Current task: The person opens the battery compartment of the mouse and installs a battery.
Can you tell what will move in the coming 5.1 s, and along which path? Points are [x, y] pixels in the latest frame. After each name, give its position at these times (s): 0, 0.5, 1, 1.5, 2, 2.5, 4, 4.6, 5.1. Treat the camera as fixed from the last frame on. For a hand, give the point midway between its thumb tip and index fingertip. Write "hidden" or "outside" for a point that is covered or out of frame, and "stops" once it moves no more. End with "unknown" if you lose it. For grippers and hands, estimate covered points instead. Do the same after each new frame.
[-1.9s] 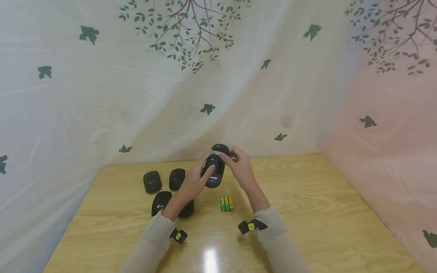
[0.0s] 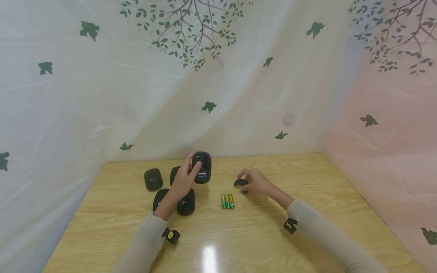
green and yellow battery: [231, 201] [231, 201] [231, 201] [231, 201] [231, 201] [231, 201] [226, 178] [224, 168] [223, 166]
right hand: [240, 184] [240, 186] [238, 185] [232, 195] [230, 202] [231, 203] [225, 179] [223, 167] [223, 165]

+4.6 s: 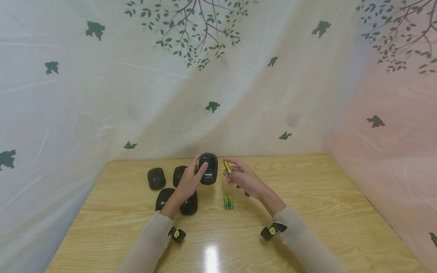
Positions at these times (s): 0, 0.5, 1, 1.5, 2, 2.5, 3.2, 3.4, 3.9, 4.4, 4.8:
green and yellow battery: [227, 168] [227, 166] [224, 165] [220, 161] [217, 158] [215, 160] [216, 163] stops
right hand: [226, 167] [226, 165] [224, 160] [218, 161] [215, 157] [214, 159] [215, 155] [216, 155] [216, 156] [216, 157] [220, 158]

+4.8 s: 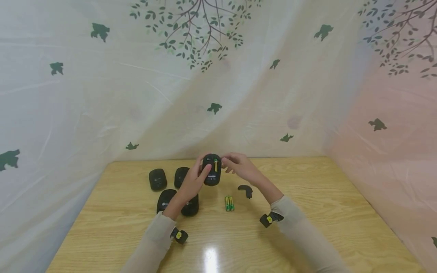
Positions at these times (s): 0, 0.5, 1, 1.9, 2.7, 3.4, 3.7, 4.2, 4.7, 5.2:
black mouse battery cover: [246, 190] [246, 190] [245, 189] [238, 188] [237, 185] [229, 153] [223, 151] [219, 152] [217, 156] [215, 159]
right hand: [222, 159] [240, 177] [247, 188] [239, 187] [237, 186] [227, 153] [222, 151] [219, 152] [217, 156] [216, 158]

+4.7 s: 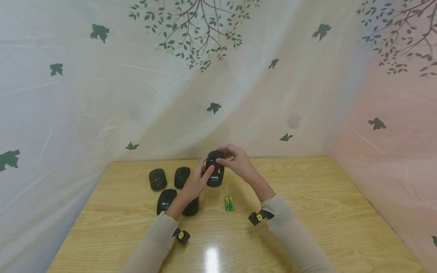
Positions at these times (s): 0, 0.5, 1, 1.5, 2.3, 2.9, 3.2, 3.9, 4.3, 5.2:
black wireless mouse: [215, 171] [214, 170] [214, 169] [214, 170] [212, 170] [210, 162] [207, 163] [205, 165] [203, 167] [202, 169]
left hand: [213, 160] [212, 160] [213, 160] [214, 160] [212, 167] [209, 162] [208, 163] [204, 166] [203, 169] [202, 172]
right hand: [217, 155] [215, 157] [217, 161] [216, 163] [217, 166] [214, 163] [212, 163] [209, 166] [207, 169] [205, 171]

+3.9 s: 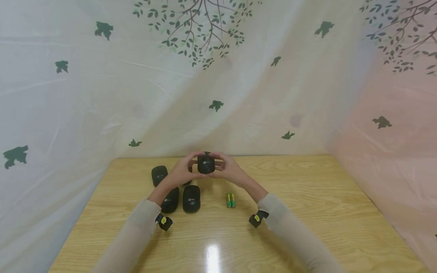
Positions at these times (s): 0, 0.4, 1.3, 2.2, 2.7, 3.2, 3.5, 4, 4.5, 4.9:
black wireless mouse: [206, 163] [204, 166] [202, 167] [200, 171] stops
left hand: [206, 164] [205, 167] [203, 170] [201, 173] [201, 174] [201, 174] [197, 170] [186, 166] [182, 171] [184, 174]
right hand: [210, 164] [208, 167] [207, 170] [204, 173] [204, 174] [203, 174] [198, 170] [189, 168] [185, 171] [186, 173]

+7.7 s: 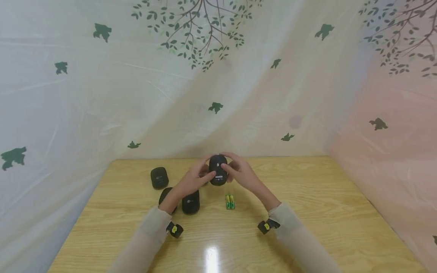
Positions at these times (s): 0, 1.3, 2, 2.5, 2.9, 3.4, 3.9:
black wireless mouse: [218, 170] [218, 175] [216, 179] [212, 175] stops
black mouse battery cover: [218, 159] [218, 163] [226, 159] [234, 172] [240, 179] [241, 181] [241, 183]
right hand: [221, 160] [220, 164] [227, 163] [234, 172] [240, 179] stops

